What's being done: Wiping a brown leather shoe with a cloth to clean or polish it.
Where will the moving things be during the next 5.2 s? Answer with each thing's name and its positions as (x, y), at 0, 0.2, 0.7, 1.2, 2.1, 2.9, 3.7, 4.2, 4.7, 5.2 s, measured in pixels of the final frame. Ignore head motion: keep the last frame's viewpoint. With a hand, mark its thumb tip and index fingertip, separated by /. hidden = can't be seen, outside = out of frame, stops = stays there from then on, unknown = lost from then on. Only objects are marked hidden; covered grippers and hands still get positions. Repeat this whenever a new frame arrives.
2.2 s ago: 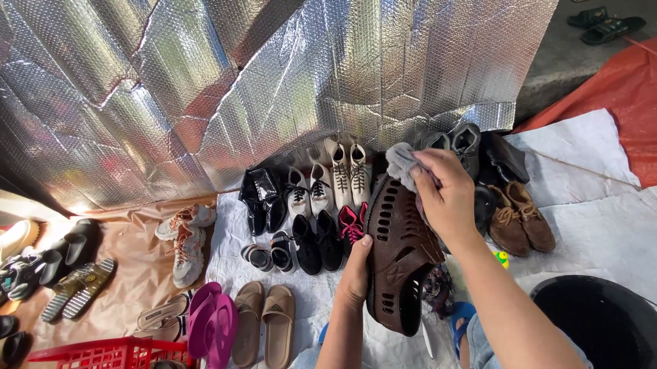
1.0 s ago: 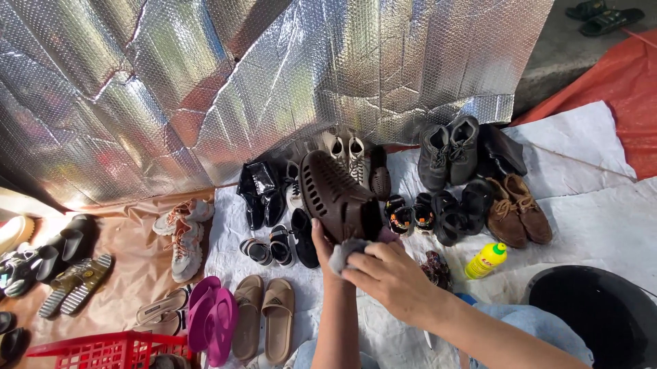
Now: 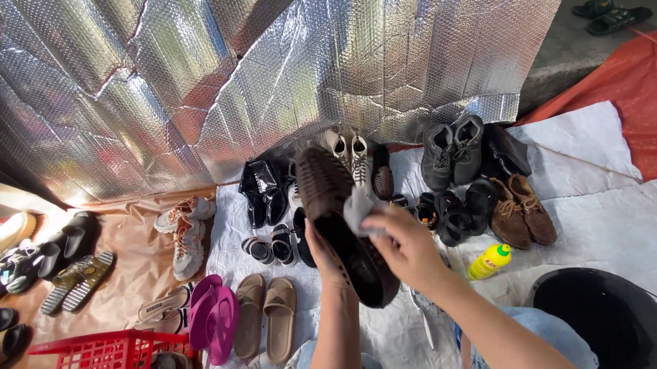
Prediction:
brown perforated leather shoe: (344, 225) (337, 227) (351, 218) (338, 213) (393, 217) (366, 204) (331, 224) (375, 215) (368, 215) (384, 222)
grey and purple cloth: (359, 210) (366, 240) (373, 234) (392, 272) (422, 313) hidden hidden (416, 185) (374, 235) (373, 222)
left hand: (310, 209)/(340, 195) (301, 221)/(329, 196) (319, 219)/(344, 197) (304, 227)/(321, 203) (367, 232)/(355, 200) (416, 254)/(396, 225) (325, 232)/(329, 227) (355, 216)/(364, 214) (338, 225)/(360, 215) (371, 237)/(387, 236)
right hand: (374, 231)/(363, 223) (385, 257)/(371, 251) (384, 258)/(366, 244) (404, 278)/(389, 271) (390, 281)/(401, 293) (395, 270)/(399, 282) (370, 274)/(389, 283) (406, 212)/(412, 187) (390, 257)/(379, 245) (383, 238)/(371, 232)

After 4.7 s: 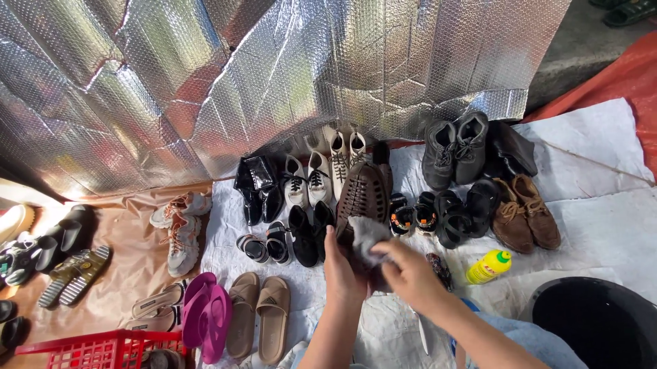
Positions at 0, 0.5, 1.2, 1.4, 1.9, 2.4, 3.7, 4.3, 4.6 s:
brown perforated leather shoe: (363, 217) (380, 226) (384, 250) (388, 256) (346, 230) (367, 240) (384, 244) (359, 224) (374, 231)
grey and purple cloth: (370, 239) (368, 226) (411, 205) (394, 211) (358, 260) (407, 233) (403, 205) (369, 262) (407, 180)
left hand: (332, 228)/(356, 217) (366, 240)/(383, 240) (363, 239)/(376, 234) (377, 243)/(392, 245) (317, 237)/(333, 230) (342, 237)/(357, 227) (372, 243)/(386, 229) (339, 240)/(354, 226) (379, 246)/(370, 273)
right hand: (385, 263)/(374, 250) (379, 244)/(365, 237) (436, 220)/(422, 205) (415, 232)/(403, 205) (378, 282)/(364, 270) (427, 240)/(423, 207) (414, 236)/(408, 207) (394, 273)/(377, 265) (409, 205)/(411, 183)

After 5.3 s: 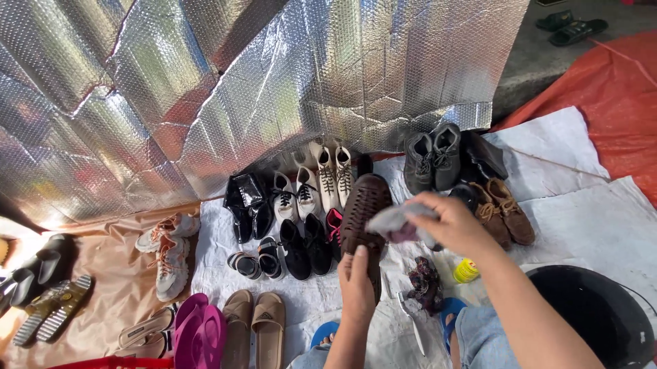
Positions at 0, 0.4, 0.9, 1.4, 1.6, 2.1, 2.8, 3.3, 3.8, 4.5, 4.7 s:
brown perforated leather shoe: (364, 231) (371, 244) (342, 230) (322, 240) (324, 242) (319, 239) (329, 234) (327, 234) (328, 240) (328, 252) (314, 254)
grey and purple cloth: (399, 222) (375, 188) (365, 276) (402, 282) (398, 281) (362, 303) (391, 274) (367, 239) (372, 245) (409, 246) (427, 240)
left hand: (366, 247)/(373, 232) (357, 242)/(368, 240) (317, 241)/(327, 226) (289, 245)/(294, 231) (292, 246)/(295, 234) (285, 251)/(288, 238) (337, 241)/(333, 237) (343, 240)/(341, 247) (325, 242)/(331, 229) (317, 248)/(319, 266) (303, 247)/(305, 269)
right hand: (407, 217)/(400, 214) (388, 204)/(380, 186) (389, 283)/(373, 282) (419, 292)/(405, 282) (394, 296)/(400, 274) (373, 269)/(363, 273) (386, 245)/(378, 238) (355, 259)/(344, 233) (375, 259)/(373, 248) (408, 253)/(413, 224) (425, 261)/(428, 233)

